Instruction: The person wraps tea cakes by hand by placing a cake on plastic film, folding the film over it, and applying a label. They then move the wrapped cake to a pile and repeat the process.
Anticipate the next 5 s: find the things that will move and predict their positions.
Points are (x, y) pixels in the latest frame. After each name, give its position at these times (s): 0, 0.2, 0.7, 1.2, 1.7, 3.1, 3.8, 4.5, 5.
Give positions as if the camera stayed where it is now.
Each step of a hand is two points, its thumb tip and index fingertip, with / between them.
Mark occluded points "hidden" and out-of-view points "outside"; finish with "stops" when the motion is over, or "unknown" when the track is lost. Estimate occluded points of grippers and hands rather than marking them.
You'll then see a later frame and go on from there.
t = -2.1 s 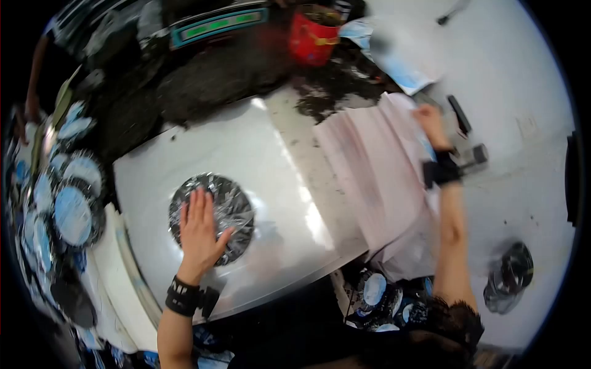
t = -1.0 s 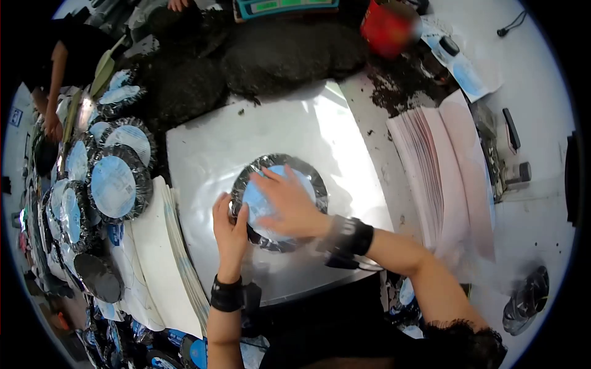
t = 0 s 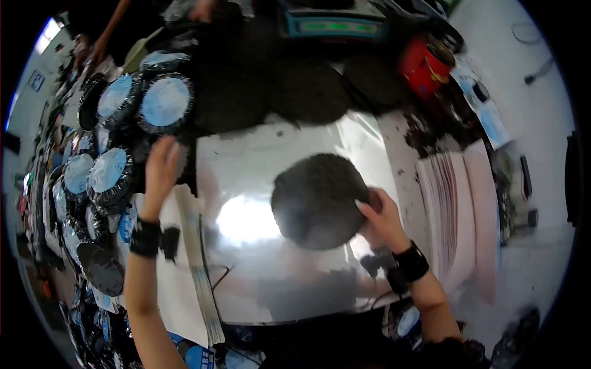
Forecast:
round dark tea cake: (319, 201) (315, 204) (309, 224) (309, 232) (307, 227) (308, 224) (317, 231) (318, 231) (314, 234)
round blue label: hidden hidden hidden hidden hidden hidden hidden (494, 250) (541, 258)
clear plastic film sheet: (300, 226) (300, 226) (304, 230) (301, 236) (299, 223) (305, 221) (310, 228) (313, 229) (307, 230)
left hand: (175, 152)/(170, 138) (274, 216)/(256, 192) (253, 313)/(250, 308) (309, 257)/(295, 238) (312, 259)/(286, 227) (300, 222)/(293, 205) (326, 237)/(322, 211) (326, 235)/(323, 210) (326, 240)/(320, 212)
right hand: (361, 206)/(363, 190) (345, 196)/(354, 174) (298, 264)/(291, 223) (311, 281)/(310, 230) (300, 248)/(301, 216) (293, 252)/(301, 219) (483, 230)/(490, 230) (490, 260)/(493, 261) (551, 256)/(546, 251)

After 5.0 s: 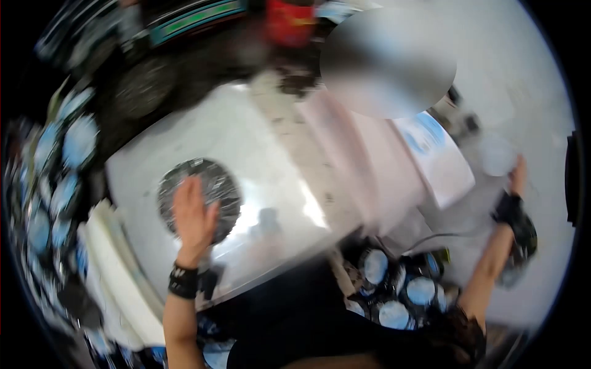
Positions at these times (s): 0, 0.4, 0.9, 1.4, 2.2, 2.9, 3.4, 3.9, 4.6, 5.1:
round dark tea cake: (199, 201) (193, 198) (184, 198) (180, 218) hidden hidden hidden hidden hidden hidden
round dark tea cake: hidden (144, 87) (144, 87) (144, 87) (172, 186) (185, 201) (177, 199) (176, 203) (177, 193) (177, 201)
round blue label: (496, 155) (192, 189) (188, 197) (179, 216) hidden hidden hidden hidden hidden hidden
clear plastic film sheet: (199, 201) (193, 198) (184, 198) (180, 218) hidden hidden hidden hidden hidden hidden
clear plastic film sheet: hidden hidden hidden hidden (197, 200) (197, 200) (197, 203) (191, 210) (179, 176) (185, 197)
left hand: (213, 204)/(196, 179) (219, 208)/(205, 188) (165, 211)/(139, 198) (152, 232)/(148, 224) (154, 212)/(140, 201) (166, 202)/(150, 190) (177, 297)/(173, 293) (202, 240)/(156, 215) (213, 224)/(177, 206) (189, 210)/(161, 189)
right hand: (508, 148)/(499, 145) (214, 220)/(200, 184) (184, 228)/(160, 199) (165, 123)/(144, 104) (185, 159)/(192, 130) (200, 187)/(211, 158) (185, 237)/(163, 200) (186, 230)/(169, 192) (195, 222)/(182, 180) (181, 214)/(170, 184)

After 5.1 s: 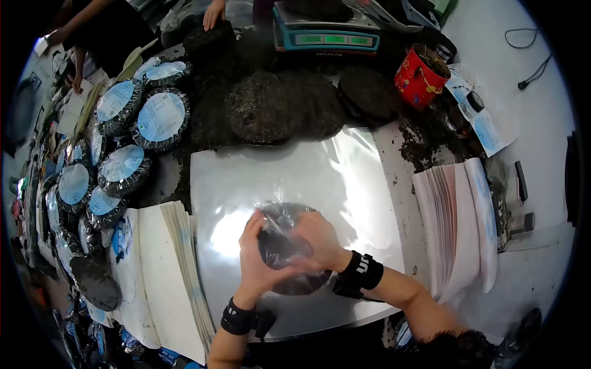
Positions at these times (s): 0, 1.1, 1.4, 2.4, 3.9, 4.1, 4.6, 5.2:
round dark tea cake: (292, 248) (317, 256) (319, 251) (304, 254) hidden hidden hidden hidden
round dark tea cake: (263, 108) (263, 108) (263, 108) (263, 108) (295, 239) (293, 234) stops
round blue label: hidden hidden (488, 215) (301, 248) hidden hidden hidden hidden
clear plastic film sheet: (289, 238) (299, 252) (301, 247) (297, 248) hidden hidden hidden hidden
clear plastic film sheet: hidden hidden hidden hidden (312, 247) (307, 246) (304, 270) (299, 238)
left hand: (302, 260)/(276, 229) (313, 262)/(299, 231) (314, 255)/(299, 225) (275, 253)/(269, 221) (250, 266)/(226, 247) (240, 328)/(237, 323) (291, 286)/(273, 266) (300, 274)/(280, 243)
right hand: (286, 259)/(286, 225) (449, 224)/(456, 222) (484, 228)/(489, 229) (286, 264)/(279, 221) (310, 253)/(322, 208) (280, 281)/(272, 236) (282, 279)/(280, 230) (301, 270)/(314, 227)

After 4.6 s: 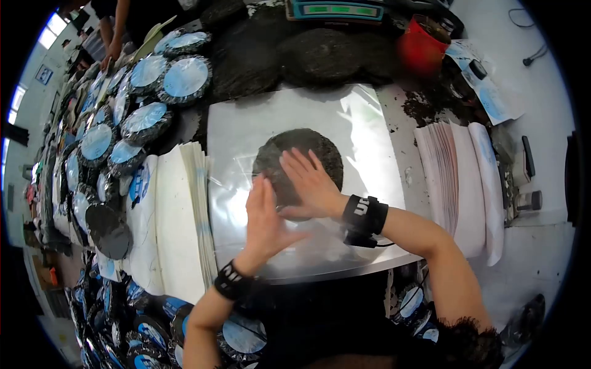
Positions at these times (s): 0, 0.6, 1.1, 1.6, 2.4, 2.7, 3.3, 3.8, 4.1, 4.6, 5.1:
round dark tea cake: (297, 173) (297, 170) (296, 173) (297, 174) (306, 177) (307, 178) (306, 178) (301, 180) (300, 177) (297, 177) (223, 162)
round blue label: hidden hidden hidden hidden (493, 141) (483, 145) (489, 143) (546, 128) (308, 164) (296, 167) (218, 153)
clear plastic film sheet: (303, 184) (301, 164) (294, 156) (298, 167) (324, 169) (328, 170) (326, 173) (309, 178) (303, 175) (297, 172) (223, 148)
pale pink label backing sheet: (489, 189) (489, 189) (489, 189) (489, 189) (489, 189) (486, 176) (488, 172) (489, 179) stops
left hand: (292, 211)/(276, 185) (303, 205)/(285, 170) (310, 200)/(286, 163) (306, 184)/(288, 156) (314, 186)/(303, 158) (314, 186)/(304, 159) (310, 187)/(304, 159) (313, 186)/(301, 158) (313, 190)/(313, 173) (256, 182)/(244, 163) (190, 190)/(183, 180)
right hand: (285, 208)/(286, 161) (304, 202)/(317, 161) (297, 183)/(305, 146) (297, 180)/(301, 157) (444, 148)/(452, 146) (482, 142)/(485, 146) (480, 148)/(482, 149) (535, 139)/(534, 131) (321, 205)/(317, 171) (274, 207)/(266, 170) (258, 99)/(248, 79)

